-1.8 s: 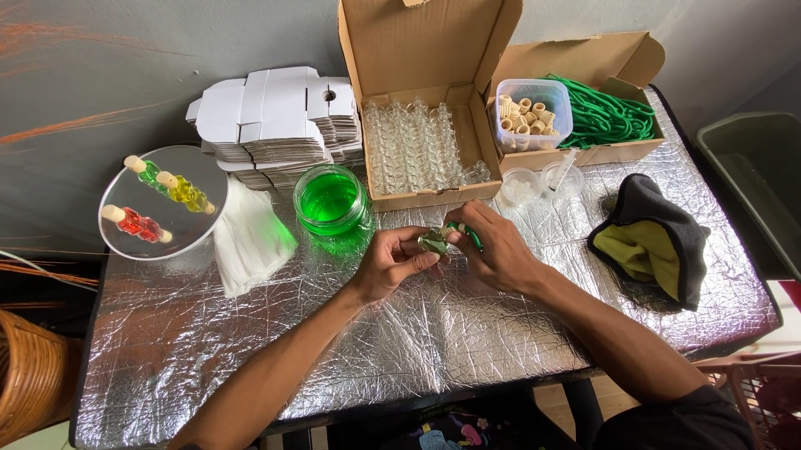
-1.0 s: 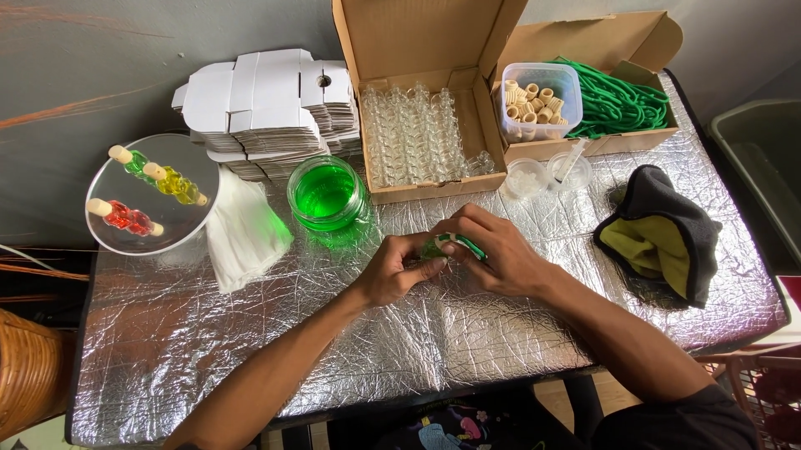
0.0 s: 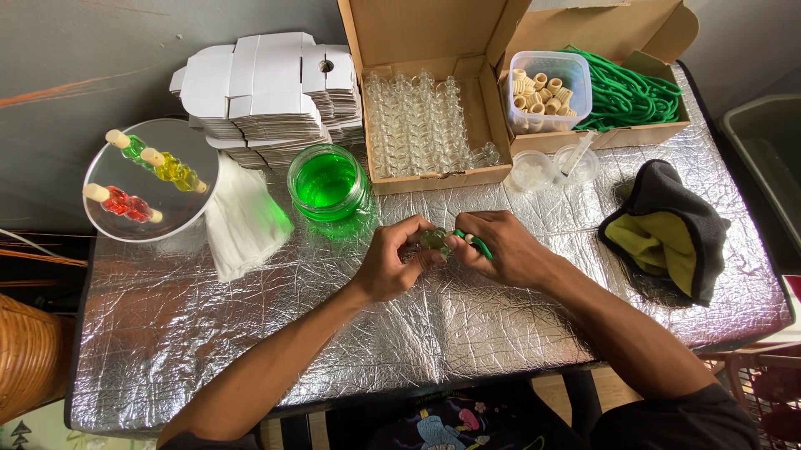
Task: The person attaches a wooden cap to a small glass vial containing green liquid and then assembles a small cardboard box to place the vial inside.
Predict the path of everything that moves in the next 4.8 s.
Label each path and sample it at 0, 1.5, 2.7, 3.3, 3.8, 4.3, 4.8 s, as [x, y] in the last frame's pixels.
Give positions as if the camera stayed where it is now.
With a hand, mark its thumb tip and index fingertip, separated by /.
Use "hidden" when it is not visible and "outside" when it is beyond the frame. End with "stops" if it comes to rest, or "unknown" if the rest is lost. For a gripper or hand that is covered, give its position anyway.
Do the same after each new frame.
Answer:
small glass vial with wooden cap and green cord: [434, 239] [443, 229] [473, 206] hidden hidden [482, 193] [482, 193]
small folding white and brown cardboard box: [259, 77] [259, 77] [259, 77] [299, 81] [285, 33] [376, 165] [454, 280]
left hand: [445, 256]/[442, 246] [451, 246]/[445, 235] [424, 240]/[430, 233] [346, 106]/[341, 44] [306, 60]/[309, 4] unknown
right hand: [455, 244]/[464, 250] [455, 219]/[462, 219] [479, 185]/[488, 172] [477, 199]/[485, 212] [475, 204]/[487, 224] [538, 199]/[517, 196] [466, 239]/[478, 252]

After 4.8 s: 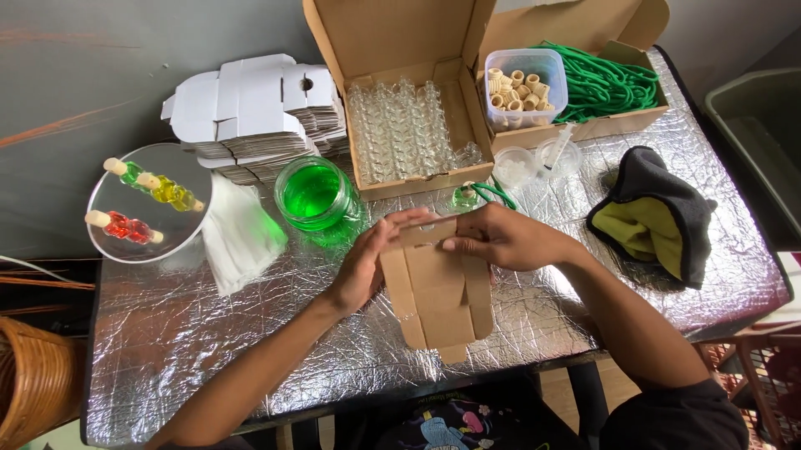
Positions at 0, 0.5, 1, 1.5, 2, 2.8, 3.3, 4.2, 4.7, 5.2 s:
small folding white and brown cardboard box: [438, 285] [419, 283] [428, 272] [431, 277] [438, 264] [420, 257] [425, 260] [424, 290] [435, 294] [432, 292]
left hand: [384, 230]/[420, 211] [394, 252]/[386, 232] [394, 253]/[387, 233] [397, 254]/[393, 234] [398, 251]/[395, 232] [381, 245]/[384, 214] [385, 250]/[396, 229] [394, 246]/[401, 234] [390, 249]/[408, 239] [411, 255]/[410, 234]
right hand: [450, 243]/[464, 255] [438, 243]/[441, 228] [437, 228]/[443, 220] [448, 229]/[444, 225] [449, 225]/[453, 219] [455, 222]/[437, 211] [442, 220]/[439, 216] [442, 235]/[429, 231] [449, 240]/[430, 236] [438, 255]/[422, 236]

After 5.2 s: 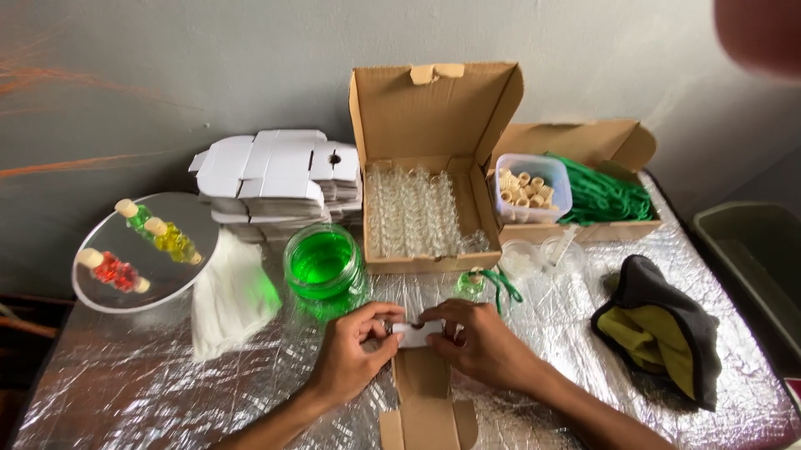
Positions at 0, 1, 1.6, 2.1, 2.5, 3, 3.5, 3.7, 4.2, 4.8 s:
small folding white and brown cardboard box: [423, 379] [424, 379] [403, 380] [405, 288] [413, 291] [405, 291] [413, 298] [415, 297] [414, 309] [423, 312]
left hand: [405, 335]/[407, 313] [399, 334]/[406, 318] [385, 321]/[407, 313] [413, 381]/[420, 328] [381, 328]/[388, 299] [386, 325]/[399, 305] [389, 321]/[401, 298] [390, 318]/[404, 294] [386, 317]/[376, 308] [413, 358]/[388, 286]
right hand: [433, 339]/[418, 317] [429, 330]/[422, 318] [439, 342]/[427, 338] [463, 301]/[462, 307] [439, 324]/[461, 349] [434, 318]/[447, 331] [437, 303]/[424, 293] [439, 305]/[427, 298] [437, 306]/[450, 314] [442, 297]/[460, 277]

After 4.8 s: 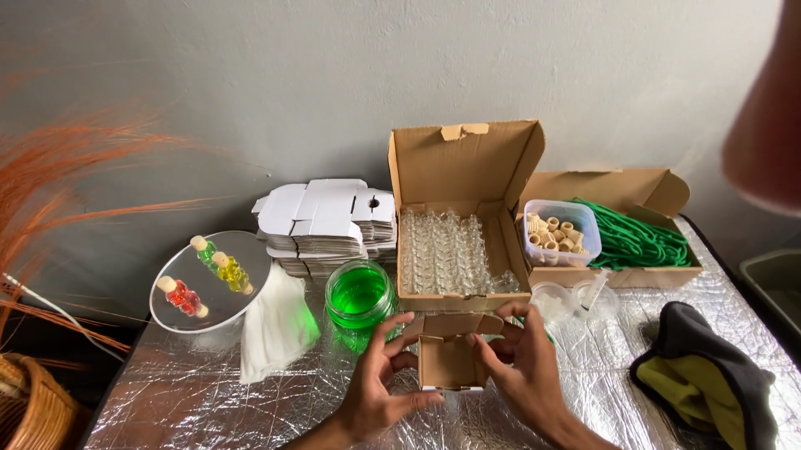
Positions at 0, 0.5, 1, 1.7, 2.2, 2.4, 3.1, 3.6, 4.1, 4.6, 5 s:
small glass vial with wooden cap and green cord: [495, 324] [495, 324] [495, 324] [495, 324] [495, 324] [495, 324] [490, 326] [488, 313] [472, 336] [455, 341] [446, 337]
small folding white and brown cardboard box: [452, 354] [452, 337] [448, 344] [443, 322] [442, 324] [444, 326] [448, 326] [456, 332] [462, 327] stops
left hand: [441, 399]/[418, 325] [435, 374]/[424, 312] [434, 372]/[435, 345] [421, 356]/[404, 310] [422, 367]/[417, 347] [428, 368]/[433, 354] [427, 367]/[435, 353] [435, 370]/[438, 343] [437, 377]/[442, 340] [439, 378]/[443, 355] [443, 372]/[441, 360]
right hand: [472, 340]/[490, 321] [486, 342]/[462, 329] [450, 380]/[464, 299] [472, 358]/[464, 335] [472, 355]/[472, 347] [473, 354]/[470, 347] [502, 339]/[495, 316] [489, 324]/[502, 310] [475, 338]/[473, 333] [462, 342]/[461, 329] [451, 350]/[457, 335]

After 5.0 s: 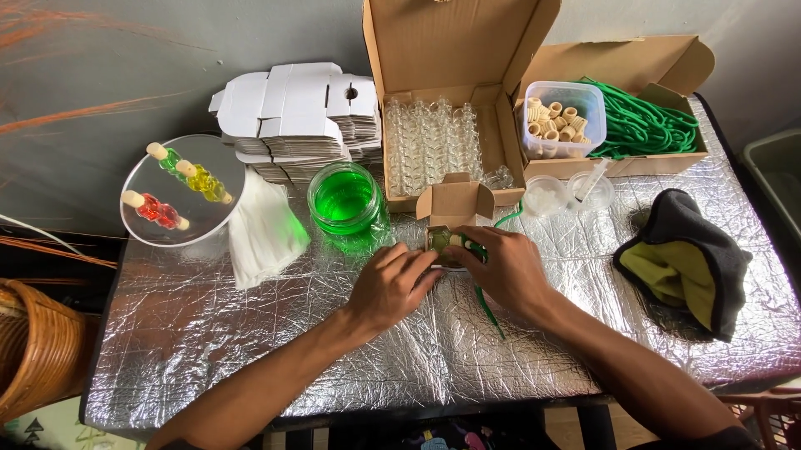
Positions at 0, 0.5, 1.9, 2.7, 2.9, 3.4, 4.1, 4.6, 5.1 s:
small glass vial with wooden cap and green cord: [444, 240] [449, 236] [428, 255] [433, 277] [436, 281] [439, 275] [440, 281] stops
left hand: [439, 272]/[436, 260] [444, 276]/[427, 226] [414, 263]/[433, 240] [407, 273]/[446, 260] [409, 276]/[446, 265] [423, 284]/[442, 263] [419, 282]/[447, 268] [419, 285]/[447, 272] [412, 276]/[448, 266]
right hand: [447, 251]/[454, 236] [463, 240]/[463, 225] [465, 259]/[457, 243] [455, 286]/[445, 282] [454, 287]/[449, 285] [458, 272]/[458, 279] [471, 259]/[469, 262] [468, 257]/[462, 264] [467, 258]/[470, 275]

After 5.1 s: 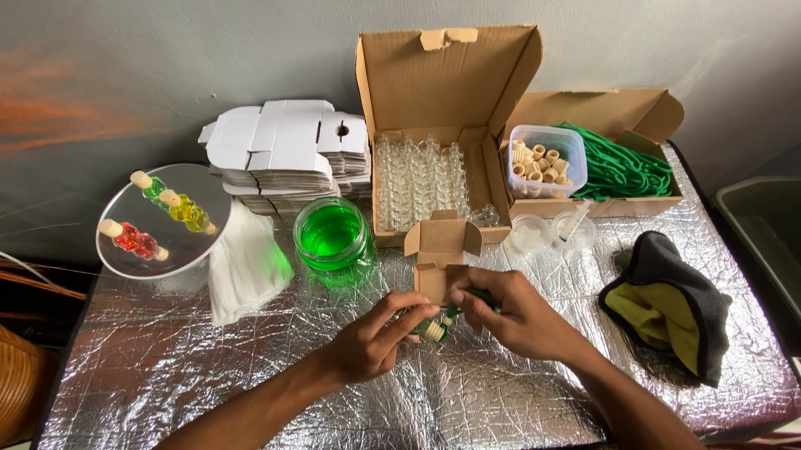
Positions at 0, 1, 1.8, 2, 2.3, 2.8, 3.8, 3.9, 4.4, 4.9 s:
small glass vial with wooden cap and green cord: [428, 328] [427, 318] [422, 316] [427, 302] [437, 290] [436, 297] [440, 295] stops
small folding white and brown cardboard box: [442, 260] [442, 260] [442, 260] [442, 260] [442, 260] [443, 273] stops
left hand: [398, 318]/[434, 309] [417, 333]/[429, 303] [420, 328]/[419, 294] [427, 333]/[415, 283] [433, 336]/[416, 264] [426, 323]/[428, 291] [418, 320]/[438, 300] [418, 320]/[438, 301] [424, 324]/[428, 287] [418, 318]/[433, 284]
right hand: [452, 302]/[456, 319] [454, 318]/[459, 322] [436, 334]/[429, 301] [443, 315]/[438, 290] [452, 302]/[447, 282] [455, 302]/[447, 292] [463, 288]/[456, 278] [460, 292]/[454, 279] [460, 306]/[443, 281] [459, 301]/[445, 287]

